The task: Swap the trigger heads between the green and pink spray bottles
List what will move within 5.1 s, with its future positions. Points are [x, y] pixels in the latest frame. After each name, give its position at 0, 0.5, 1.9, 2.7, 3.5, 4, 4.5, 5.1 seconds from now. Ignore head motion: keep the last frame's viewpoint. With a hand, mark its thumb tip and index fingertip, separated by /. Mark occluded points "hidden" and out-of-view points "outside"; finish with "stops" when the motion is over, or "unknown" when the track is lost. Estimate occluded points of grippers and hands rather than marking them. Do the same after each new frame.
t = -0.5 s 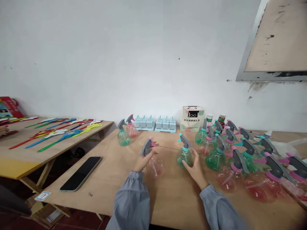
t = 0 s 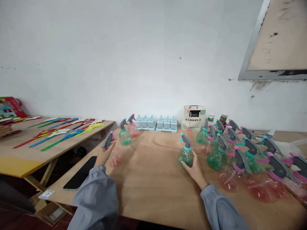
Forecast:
pink spray bottle: [114, 153] [117, 144] stops
green spray bottle: [186, 155] [185, 155] [178, 164] [167, 164] [167, 166] [169, 166] [168, 171] [170, 174]
pink spray bottle: [233, 175] [233, 175] [233, 175] hidden [187, 153] stops
right hand: [183, 161]/[191, 150] [182, 161]/[190, 150] [171, 174]/[180, 156] unknown

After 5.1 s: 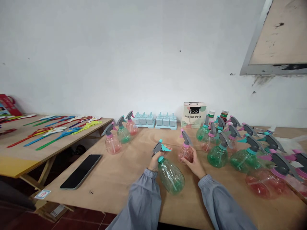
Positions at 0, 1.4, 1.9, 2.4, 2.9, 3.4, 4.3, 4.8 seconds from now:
green spray bottle: [169, 172] hidden [100, 161] [99, 158] [101, 155] stops
pink spray bottle: [186, 151] [186, 151] [186, 151] [186, 151] [186, 151] [180, 155] [162, 154] [163, 155]
green spray bottle: [218, 154] [218, 154] [218, 154] [218, 154] [218, 154] [218, 154] [218, 153] [203, 156]
right hand: [182, 157]/[189, 146] [182, 158]/[188, 146] [182, 157]/[188, 146] [182, 157]/[188, 146] [183, 157]/[188, 146] [176, 164]/[183, 147] [215, 151]/[231, 148] [200, 155]/[208, 150]

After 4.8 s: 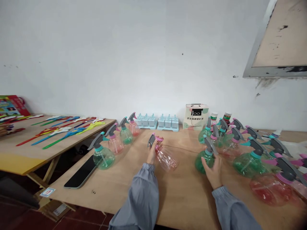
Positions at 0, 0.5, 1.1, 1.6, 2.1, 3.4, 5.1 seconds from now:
pink spray bottle: [165, 157] [167, 161] [166, 160] [167, 161] [167, 160] [154, 146] [142, 127]
green spray bottle: [205, 159] [196, 161] [195, 159] [196, 160] [195, 160] [196, 161] [190, 162]
left hand: [158, 138]/[158, 137] [163, 144]/[163, 138] [163, 143]/[162, 141] [164, 143]/[162, 145] [161, 142]/[162, 142] [162, 144]/[154, 138] [145, 127]/[142, 126]
right hand: [202, 158]/[210, 153] [195, 161]/[199, 154] [196, 161]/[199, 153] [196, 161]/[200, 154] [195, 161]/[199, 154] [196, 161]/[199, 153] [191, 163]/[193, 155]

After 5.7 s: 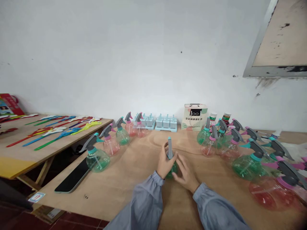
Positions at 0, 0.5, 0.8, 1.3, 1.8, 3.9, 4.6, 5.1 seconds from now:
green spray bottle: [170, 164] [166, 163] [167, 166] [167, 171] [167, 174] hidden [133, 137] [133, 135]
pink spray bottle: [210, 145] [210, 144] [208, 146] [193, 153] [190, 155] [187, 157] stops
left hand: [178, 154]/[170, 143] [160, 145]/[158, 142] [158, 144]/[160, 143] [162, 150]/[165, 146] [163, 154]/[166, 149] unknown
right hand: [174, 171]/[174, 156] [201, 145]/[217, 140] [201, 148]/[213, 141] [187, 159]/[198, 147] [185, 161]/[195, 149] [183, 163]/[191, 150] stops

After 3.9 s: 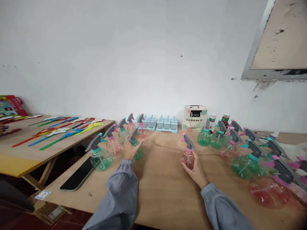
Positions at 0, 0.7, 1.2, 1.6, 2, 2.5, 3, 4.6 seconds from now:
pink spray bottle: [188, 156] [188, 156] [188, 156] [181, 158] [170, 159] [169, 153] [171, 161] [168, 174]
green spray bottle: [204, 136] [204, 136] [204, 136] [204, 136] [204, 136] [204, 135] [196, 151] [193, 161]
right hand: [184, 162]/[192, 150] [184, 162]/[191, 150] [184, 162]/[191, 150] [177, 164]/[184, 152] [181, 161]/[186, 150] [201, 132]/[210, 128] [192, 150]/[200, 144] [190, 161]/[195, 153]

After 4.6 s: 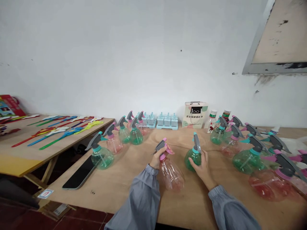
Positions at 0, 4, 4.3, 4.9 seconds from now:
pink spray bottle: [170, 171] [129, 144] stops
green spray bottle: [194, 157] [165, 163] [167, 166] [174, 169]
pink spray bottle: [270, 182] [220, 171] [193, 147] [194, 148]
left hand: [167, 146]/[169, 148] [167, 148]/[166, 138] [164, 146]/[168, 141] [171, 151]/[173, 145]
right hand: [191, 157]/[196, 149] [217, 176]/[226, 167] [191, 152]/[197, 144] [191, 153]/[197, 144]

